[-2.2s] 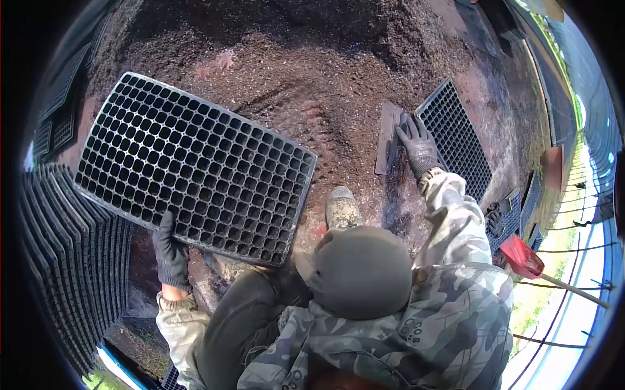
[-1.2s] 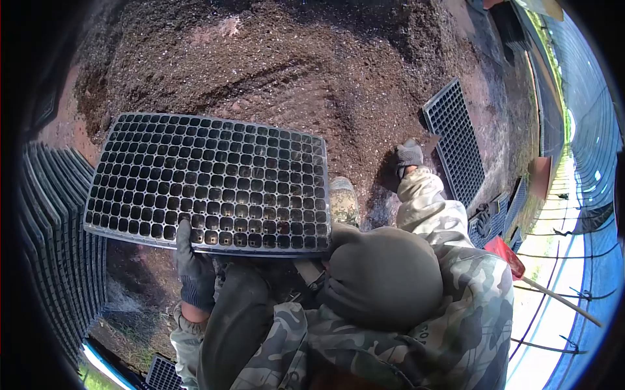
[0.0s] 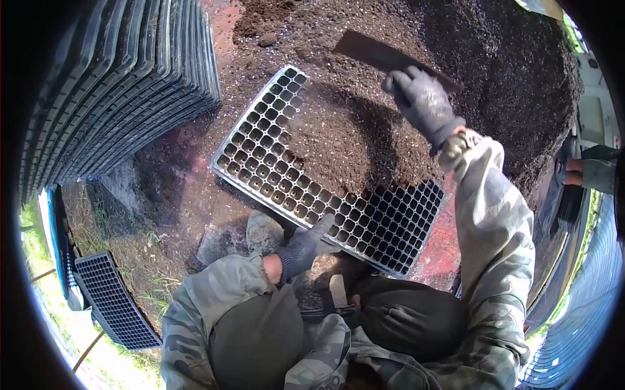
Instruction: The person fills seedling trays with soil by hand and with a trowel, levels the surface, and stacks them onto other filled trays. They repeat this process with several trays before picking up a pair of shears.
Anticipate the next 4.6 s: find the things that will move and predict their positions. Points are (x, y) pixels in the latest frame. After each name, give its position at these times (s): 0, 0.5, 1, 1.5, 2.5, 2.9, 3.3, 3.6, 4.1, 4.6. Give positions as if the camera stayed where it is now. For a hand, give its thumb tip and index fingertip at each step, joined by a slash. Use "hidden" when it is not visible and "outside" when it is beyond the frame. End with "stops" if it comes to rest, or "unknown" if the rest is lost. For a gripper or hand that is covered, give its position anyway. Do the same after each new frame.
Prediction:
flat rectangular trowel: (395, 63) (364, 1) (378, 63) (418, 144) (467, 196) (461, 218) stops
left hand: (332, 246)/(329, 218) (324, 232)/(325, 205) (340, 207)/(346, 217) (330, 226)/(332, 224) (400, 206)/(408, 161) (416, 228)/(431, 212) (339, 177)/(347, 158) (314, 120)/(315, 85) (276, 166)/(280, 146) (311, 129)/(298, 101)
right hand: (397, 92)/(392, 78) (353, 13)/(354, 8) (373, 94)/(364, 79) (420, 171)/(418, 153) (454, 216)/(460, 204) (459, 225)/(462, 223) stops

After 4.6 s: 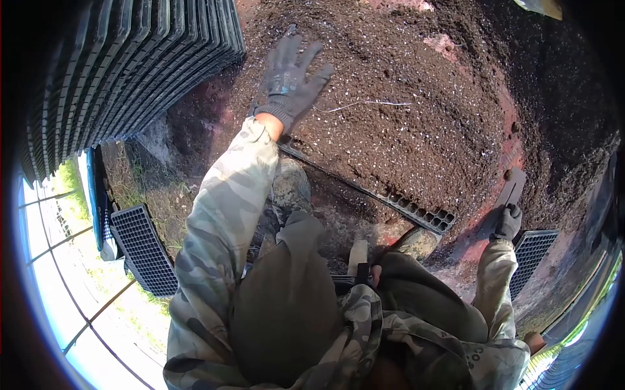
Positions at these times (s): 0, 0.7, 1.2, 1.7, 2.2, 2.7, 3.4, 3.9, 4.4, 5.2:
black plastic seedling tray: (374, 119) (374, 119) (374, 119) (374, 119) (374, 119) (374, 119) (374, 119) (374, 119) (430, 148) (433, 133)
flat rectangular trowel: (509, 201) (509, 200) (506, 204) (508, 201) (507, 200) (514, 209) (493, 220) (493, 184) (347, 111) (516, 209)
left hand: (333, 74)/(318, 45) (298, 141)/(301, 110) (426, 225)/(459, 220) (436, 218)/(447, 226) (518, 129)/(525, 114) (519, 141)/(532, 137) (296, 65)/(297, 44) (263, 103)/(261, 102) (325, 107)/(333, 114) (339, 102)/(338, 100)
right hand: (507, 208)/(509, 206) (506, 207)/(508, 205) (506, 208)/(512, 208) (508, 209)/(513, 206) (507, 209)/(513, 207) (517, 213)/(521, 211) (494, 226)/(495, 226) (504, 190)/(499, 188) (364, 116)/(362, 123) (525, 209)/(524, 212)

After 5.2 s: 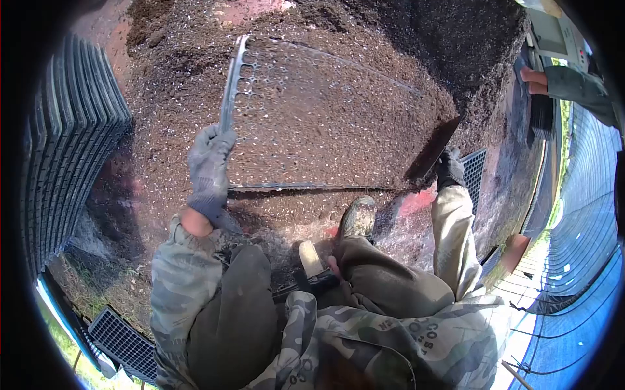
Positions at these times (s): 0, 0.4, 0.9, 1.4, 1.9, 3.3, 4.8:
black plastic seedling tray: (327, 119) (296, 123) (298, 123) (300, 124) (300, 121) (298, 126) (288, 136)
flat rectangular trowel: (434, 150) (252, 153) (440, 156) (341, 80) (231, 105) (417, 181) (417, 181)
left hand: (229, 133)/(228, 131) (191, 154)/(191, 148) (191, 151)/(191, 147) (198, 184)/(189, 165) (169, 181)/(182, 176) (208, 59)/(196, 61) (295, 199)/(289, 164)
right hand: (442, 146)/(443, 149) (270, 148)/(276, 149) (442, 154)/(445, 159) (342, 98)/(353, 91) (221, 104)/(223, 106) (404, 151)/(403, 139) (329, 201)/(339, 164)

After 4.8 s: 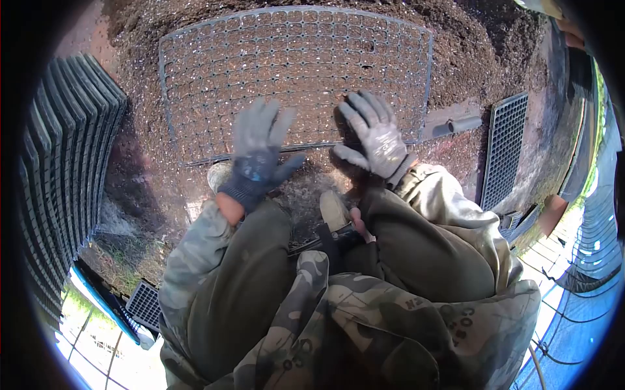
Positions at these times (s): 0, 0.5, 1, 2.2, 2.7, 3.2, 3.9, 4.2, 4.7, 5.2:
black plastic seedling tray: (505, 151) (505, 151) (505, 151) (505, 151) (505, 151) (505, 151) (516, 152) (545, 110) outside (264, 95)
flat rectangular trowel: (452, 124) (452, 124) (452, 124) (452, 124) (452, 124) (452, 124) (452, 124) (452, 124) (452, 124) (471, 110)
left hand: (299, 146)/(286, 106) (162, 165)/(144, 151) (173, 173)/(161, 159) unknown
right hand: (344, 145)/(351, 100) (419, 135)/(437, 113) (441, 142)/(445, 126) unknown

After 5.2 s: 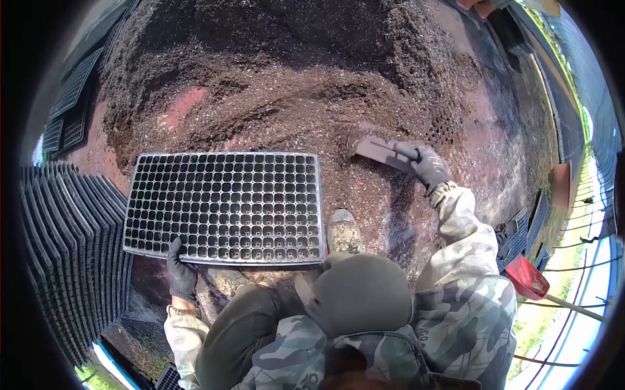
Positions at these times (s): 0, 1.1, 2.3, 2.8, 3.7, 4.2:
black plastic seedling tray: (225, 208) (233, 183) (246, 189) (253, 204) (253, 200) (253, 199)
flat rectangular trowel: (391, 154) (352, 96) (312, 63) (244, 99) (321, 79) (348, 97)
left hand: (175, 242)/(180, 236) (186, 211)/(192, 205) (199, 221)/(209, 221) (204, 224)/(218, 225) (223, 227)/(223, 220) (211, 217)/(198, 189)
right hand: (413, 164)/(416, 151) (338, 97)/(343, 95) (309, 76)/(312, 67) (235, 126)/(237, 123) (321, 87)/(331, 81) (355, 108)/(360, 108)

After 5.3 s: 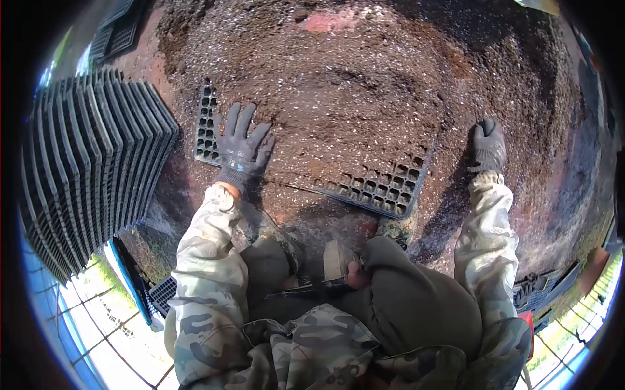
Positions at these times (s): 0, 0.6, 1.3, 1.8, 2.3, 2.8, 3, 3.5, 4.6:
black plastic seedling tray: (317, 141) (317, 141) (317, 141) (317, 141) (317, 141) (317, 141) (317, 141) (317, 141) (328, 132)
flat rectangular trowel: (485, 127) (485, 127) (484, 129) (486, 127) (487, 127) (486, 126) (486, 125) (485, 125) (533, 103)
left hand: (270, 143)/(267, 125) (244, 109)/(237, 93) (264, 157)/(262, 138) (306, 168)/(298, 135) (412, 200)/(423, 194) (357, 173)/(362, 153) (415, 201)/(427, 180) (429, 145)/(436, 126) (195, 144)/(195, 139)
right hand: (480, 126)/(489, 122) (479, 124)/(488, 122) (479, 125)/(487, 125) (478, 124)/(487, 124) (478, 125)/(490, 122) (477, 124)/(490, 122) (478, 124)/(490, 123) (478, 125)/(492, 123) (518, 102)/(520, 100)

